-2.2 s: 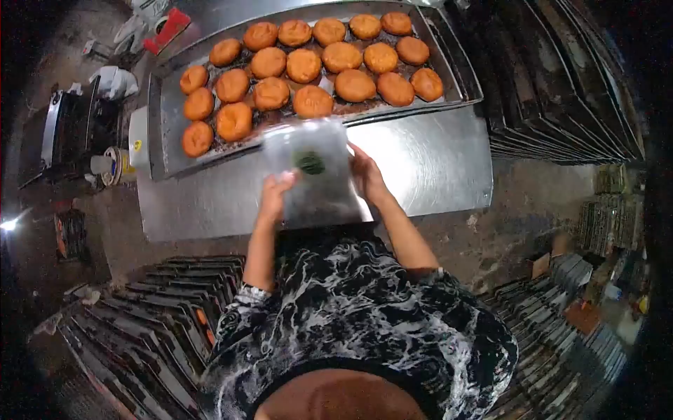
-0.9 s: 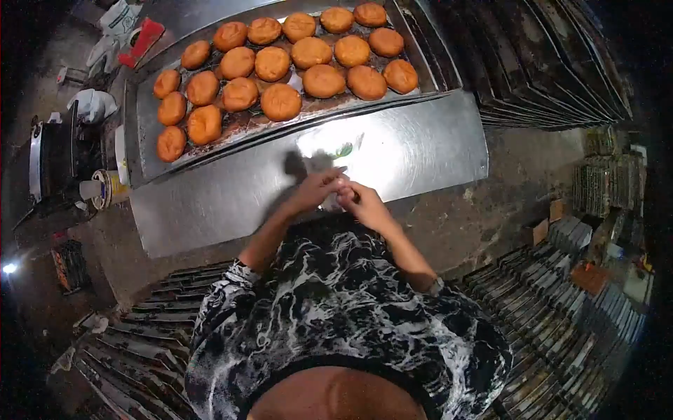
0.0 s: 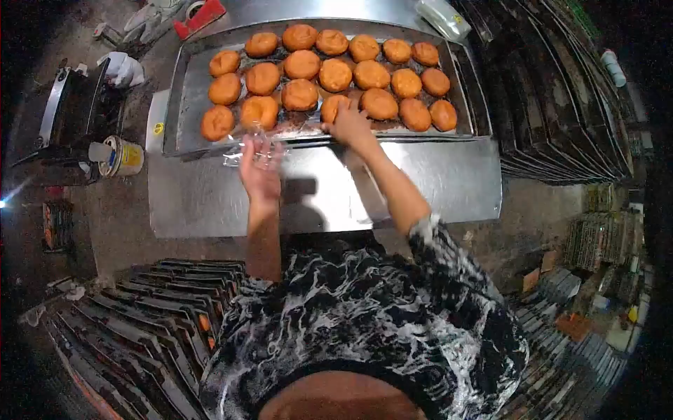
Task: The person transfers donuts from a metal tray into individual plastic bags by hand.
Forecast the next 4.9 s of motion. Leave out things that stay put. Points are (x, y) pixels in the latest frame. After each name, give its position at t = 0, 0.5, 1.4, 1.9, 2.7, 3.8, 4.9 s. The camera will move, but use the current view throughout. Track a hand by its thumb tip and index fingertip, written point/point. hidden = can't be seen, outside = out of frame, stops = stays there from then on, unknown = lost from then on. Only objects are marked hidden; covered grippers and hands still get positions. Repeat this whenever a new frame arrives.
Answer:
golden donut: (335, 109) (324, 137) hidden hidden hidden hidden hidden
golden donut: (300, 96) (300, 96) (300, 96) (300, 96) (279, 91) (313, 124) hidden
clear plastic bag with green logo: (258, 150) (300, 130) hidden hidden hidden hidden hidden
clear plastic bag with green logo: hidden hidden (344, 189) (341, 182) (184, 167) (316, 120) hidden
left hand: (253, 143)/(260, 139) (307, 145)/(324, 124) (364, 197)/(367, 190) (356, 178)/(355, 179) (173, 167)/(185, 158) (339, 164)/(341, 156) (359, 173)/(344, 144)
right hand: (333, 111)/(346, 96) (332, 164)/(328, 144) (367, 206)/(369, 210) (370, 187)/(373, 184) (275, 105)/(280, 78) (339, 140)/(344, 119) (394, 117)/(369, 103)

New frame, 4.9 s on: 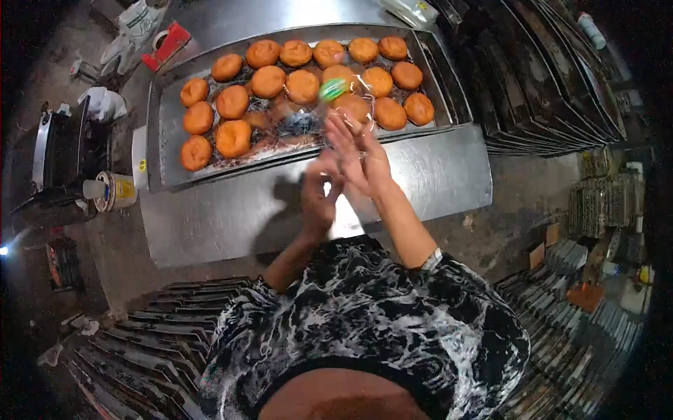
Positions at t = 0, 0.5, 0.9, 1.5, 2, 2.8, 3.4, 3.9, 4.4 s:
golden donut: (351, 109) (330, 117) (279, 151) outside hidden hidden hidden hidden hidden
golden donut: (303, 86) (303, 86) (303, 86) (303, 86) (303, 86) (228, 141) (310, 132) outside outside
clear plastic bag with green logo: (345, 110) (233, 164) (264, 143) outside hidden hidden hidden hidden hidden
clear plastic bag with green logo: hidden hidden hidden hidden (331, 193) (172, 189) (319, 128) outside outside
clear plastic bag with green logo: hidden hidden hidden hidden hidden hidden hidden (349, 201) (358, 148)
left hand: (347, 180)/(328, 154) (222, 172)/(222, 161) (269, 155)/(288, 138) (341, 202)/(343, 200) (350, 192)/(349, 188) (176, 195)/(184, 175) (314, 166)/(326, 164) (354, 201)/(355, 200) (366, 189)/(362, 177)
right hand: (372, 120)/(347, 110) (326, 132)/(323, 111) (290, 177)/(286, 141) (340, 202)/(334, 191) (359, 195)/(350, 184) (260, 153)/(245, 132) (328, 149)/(331, 136) (358, 226)/(357, 226) (386, 154)/(368, 137)

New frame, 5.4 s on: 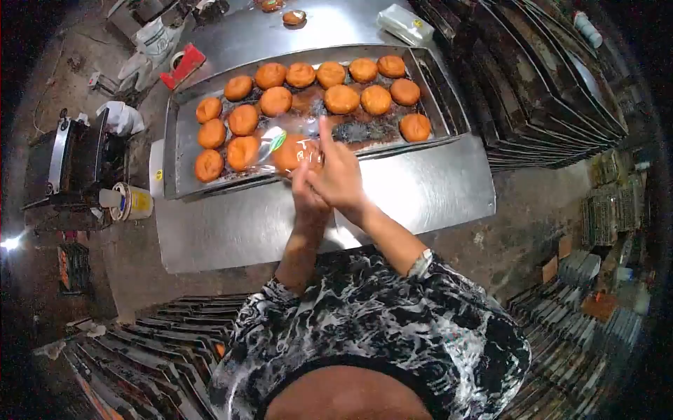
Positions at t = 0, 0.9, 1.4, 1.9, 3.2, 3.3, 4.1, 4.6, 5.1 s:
golden donut: (405, 92) (405, 92) (405, 92) (405, 92) (321, 150) (329, 99) hidden hidden hidden
golden donut: (375, 100) (375, 100) (375, 100) (375, 100) (375, 100) (375, 100) (375, 100) (297, 149) (304, 176)
clear plastic bag with green logo: hidden (369, 212) (365, 210) (283, 167) (327, 145) (326, 99) hidden hidden hidden
clear plastic bag with green logo: hidden hidden hidden hidden hidden hidden (334, 195) (227, 191) (277, 157)
left hand: (301, 164)/(306, 150) (372, 212)/(370, 212) (373, 209)/(372, 203) (285, 165)/(284, 155) (360, 215)/(356, 207) (367, 227)/(363, 216) (357, 207)/(358, 205) (218, 196)/(221, 189) (282, 175)/(284, 156)
right hand: (306, 186)/(327, 131) (377, 220)/(387, 224) (377, 213)/(376, 212) (370, 120)/(370, 115) (341, 120)/(342, 117) (336, 89)/(337, 87) (357, 205)/(352, 204) (294, 146)/(308, 131) (293, 171)/(326, 137)

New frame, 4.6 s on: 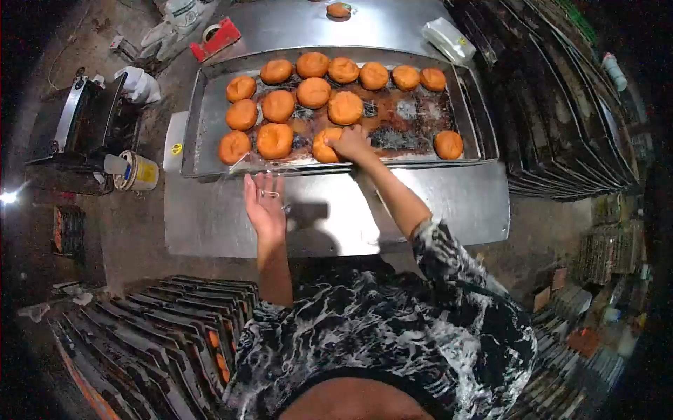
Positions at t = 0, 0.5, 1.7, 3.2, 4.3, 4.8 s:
golden donut: (328, 145) (343, 174) hidden hidden hidden hidden
golden donut: (448, 145) (448, 145) (448, 145) (347, 158) hidden hidden
clear plastic bag with green logo: (258, 178) (324, 152) hidden hidden hidden hidden
clear plastic bag with green logo: hidden hidden (392, 204) (327, 139) hidden hidden
clear plastic bag with green logo: hidden hidden hidden hidden (393, 214) (349, 146)
left hand: (248, 183)/(250, 175) (329, 173)/(329, 152) (396, 215)/(398, 211) (342, 153)/(324, 130) (399, 218)/(400, 216) (344, 174)/(339, 155)
right hand: (331, 142)/(347, 129) (340, 171)/(377, 141) (409, 199)/(399, 191) (364, 177)/(367, 148) (400, 227)/(406, 230) (372, 165)/(354, 159)

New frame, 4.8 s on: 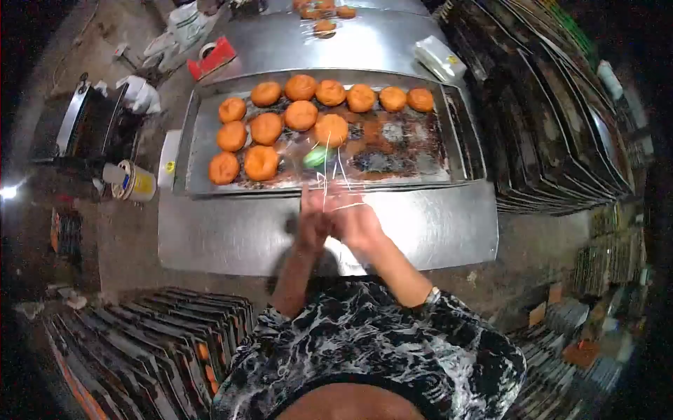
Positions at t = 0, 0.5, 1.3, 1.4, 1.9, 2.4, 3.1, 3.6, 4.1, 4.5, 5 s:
golden donut: (331, 130) (288, 189) hidden hidden hidden hidden hidden hidden hidden hidden hidden
golden donut: (421, 100) (421, 100) (421, 100) (421, 100) (421, 100) (421, 100) (339, 175) (318, 200) hidden hidden hidden
clear plastic bag with green logo: (326, 173) (232, 206) hidden hidden hidden hidden hidden hidden hidden hidden hidden
clear plastic bag with green logo: hidden hidden hidden hidden (372, 233) (289, 179) (241, 191) (320, 201) hidden hidden hidden
clear plastic bag with green logo: hidden hidden hidden hidden hidden hidden hidden hidden hidden (382, 245) (270, 200)
left hand: (320, 202)/(317, 182) (230, 208)/(230, 196) (361, 252)/(362, 244) (355, 246)/(356, 240) (379, 232)/(376, 226) (294, 177)/(294, 168) (248, 195)/(243, 183) (316, 201)/(336, 193) (362, 252)/(364, 247) (388, 248)/(384, 246) (261, 195)/(268, 190)
right hand: (347, 192)/(331, 187) (298, 197)/(292, 173) (337, 167)/(337, 141) (349, 227)/(347, 218) (380, 227)/(380, 227) (393, 117)/(395, 112) (342, 181)/(350, 151) (326, 220)/(354, 183) (370, 247)/(361, 237) (393, 255)/(395, 250) (318, 191)/(314, 178)

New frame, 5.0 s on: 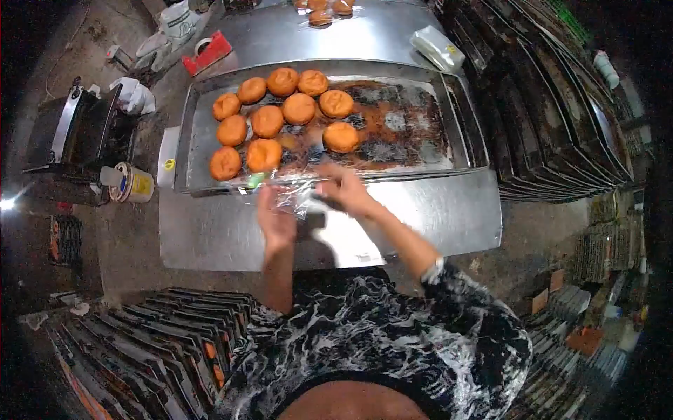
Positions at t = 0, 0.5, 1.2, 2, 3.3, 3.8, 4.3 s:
golden donut: (341, 138) (294, 185) (322, 204) (337, 189) (347, 164) hidden hidden
clear plastic bag with green logo: (278, 192) (255, 167) (287, 146) (323, 153) (357, 166) hidden hidden
clear plastic bag with green logo: hidden hidden hidden hidden hidden (375, 222) (303, 152)
left hand: (269, 187)/(276, 182) (262, 183)/(268, 165) (283, 160)/(296, 151) (316, 175)/(331, 158) (357, 228)/(360, 221) (372, 227)/(377, 228) (317, 207)/(305, 187)
right hand: (326, 181)/(322, 168) (305, 203)/(297, 175) (346, 235)/(333, 210) (363, 186)/(332, 170) (370, 141)/(371, 134) (370, 244)/(374, 244) (334, 159)/(313, 157)

